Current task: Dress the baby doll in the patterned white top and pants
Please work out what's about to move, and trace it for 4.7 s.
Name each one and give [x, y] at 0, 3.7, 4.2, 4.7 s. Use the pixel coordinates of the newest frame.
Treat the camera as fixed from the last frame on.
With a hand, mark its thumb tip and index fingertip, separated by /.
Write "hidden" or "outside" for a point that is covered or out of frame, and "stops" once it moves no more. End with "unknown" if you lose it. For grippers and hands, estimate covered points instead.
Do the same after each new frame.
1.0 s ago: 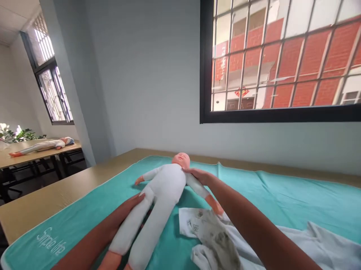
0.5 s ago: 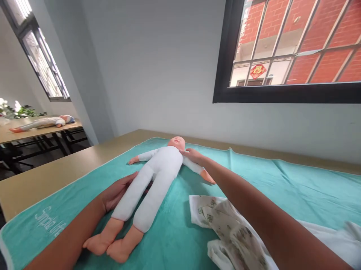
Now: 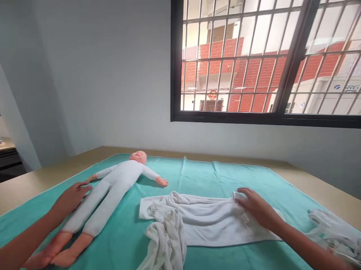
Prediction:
white baby top with teal pattern: [334, 229] [334, 229] outside [340, 223]
right hand: [236, 200]/[236, 193] [327, 246]/[344, 260] outside outside

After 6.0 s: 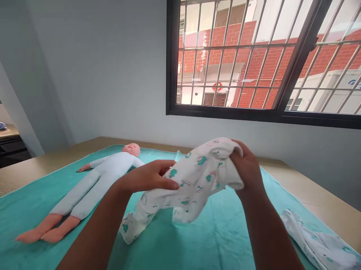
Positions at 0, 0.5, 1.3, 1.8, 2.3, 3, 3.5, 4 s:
white baby top with teal pattern: [189, 182] [181, 190] [187, 232] [188, 178] [185, 203] [185, 198] [186, 196] [190, 200]
left hand: [180, 181]/[180, 175] [168, 165]/[167, 166] [188, 184]/[186, 182] [162, 158]/[161, 157] [164, 161]/[157, 171] [201, 204]/[201, 191] [211, 217]/[209, 219] [218, 234]/[207, 236]
right hand: [223, 151]/[221, 143] [242, 171]/[235, 158] [217, 215]/[205, 200] [218, 176]/[221, 176] [223, 171]/[223, 175] [221, 184]/[221, 189] [231, 193]/[231, 197] [233, 194]/[237, 199]

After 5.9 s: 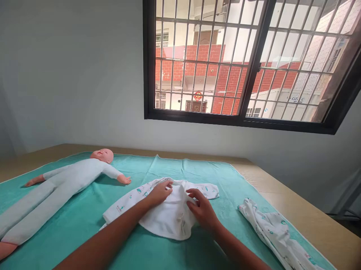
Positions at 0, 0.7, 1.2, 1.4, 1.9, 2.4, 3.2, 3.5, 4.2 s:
white baby top with teal pattern: [169, 208] [166, 209] [167, 208] [167, 208] [165, 209] [164, 208] [170, 208] [167, 207] [156, 206]
left hand: [172, 189]/[175, 184] [176, 183]/[181, 180] [182, 175]/[180, 174] [180, 177]/[178, 177] [185, 182]/[182, 182] [180, 184]/[182, 183] [187, 178]/[188, 176] [160, 187]/[163, 182] [137, 182]/[137, 185]
right hand: [189, 205]/[186, 195] [185, 219]/[179, 204] [184, 213]/[179, 210] [185, 213]/[181, 211] [182, 226]/[174, 218] [182, 225]/[174, 214] [196, 207]/[192, 207] [187, 213]/[181, 208] [166, 199]/[159, 192]

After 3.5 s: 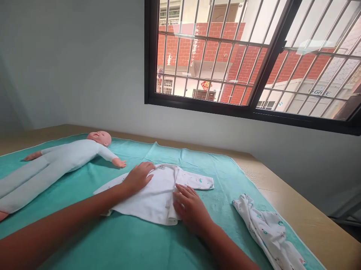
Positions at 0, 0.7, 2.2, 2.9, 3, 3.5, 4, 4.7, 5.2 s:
white baby top with teal pattern: [158, 194] [148, 191] [142, 189] [146, 189] [145, 189] [145, 189] [145, 190] [149, 191] [160, 189]
left hand: [154, 174]/[157, 169] [130, 167]/[132, 169] [117, 166]/[121, 163] [113, 162]/[114, 157] [117, 168]/[117, 165] [118, 197]/[116, 196] [118, 190]/[118, 196] [123, 193]/[127, 185] [125, 155]/[118, 159]
right hand: [177, 202]/[171, 197] [157, 186]/[151, 179] [137, 178]/[134, 181] [149, 178]/[137, 173] [150, 178]/[137, 172] [148, 174]/[141, 173] [150, 175]/[144, 173] [154, 174]/[148, 174] [153, 176]/[147, 176]

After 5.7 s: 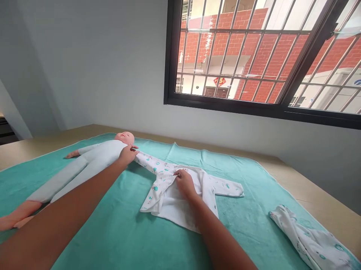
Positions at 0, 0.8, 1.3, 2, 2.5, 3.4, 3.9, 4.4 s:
white baby top with teal pattern: [183, 194] [184, 194] [182, 195] [185, 195] [185, 195] [179, 193] [169, 191] [177, 193]
left hand: [139, 151]/[139, 149] [157, 203]/[156, 205] [141, 195]/[148, 195] [158, 216]/[163, 222] [151, 210]/[157, 210] [144, 196]/[143, 193] [143, 203]/[154, 197] [157, 215]/[160, 217]
right hand: [180, 178]/[174, 176] [183, 175]/[178, 171] [177, 176]/[175, 172] [181, 174]/[178, 170] [183, 177]/[179, 173] [166, 165]/[161, 162] [172, 186]/[169, 181] [220, 237]/[211, 229]

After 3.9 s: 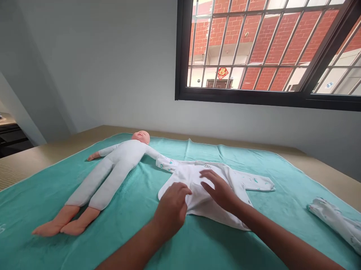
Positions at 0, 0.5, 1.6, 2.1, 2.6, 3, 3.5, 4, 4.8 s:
white baby top with teal pattern: [204, 189] [210, 191] [212, 192] [214, 190] [213, 189] [214, 192] stops
left hand: [180, 202]/[191, 197] [194, 214]/[198, 216] [200, 216]/[202, 219] [198, 206]/[200, 210] [198, 207]/[199, 212] [202, 218]/[201, 222] [199, 217]/[202, 220] [187, 220]/[190, 221] [191, 218]/[188, 224]
right hand: [204, 184]/[198, 179] [265, 234]/[253, 226] [256, 230]/[247, 225] [252, 229]/[250, 226] [265, 223]/[255, 222] [275, 227]/[266, 224] [276, 228]/[268, 224] [274, 231]/[265, 228] [278, 230]/[265, 225]

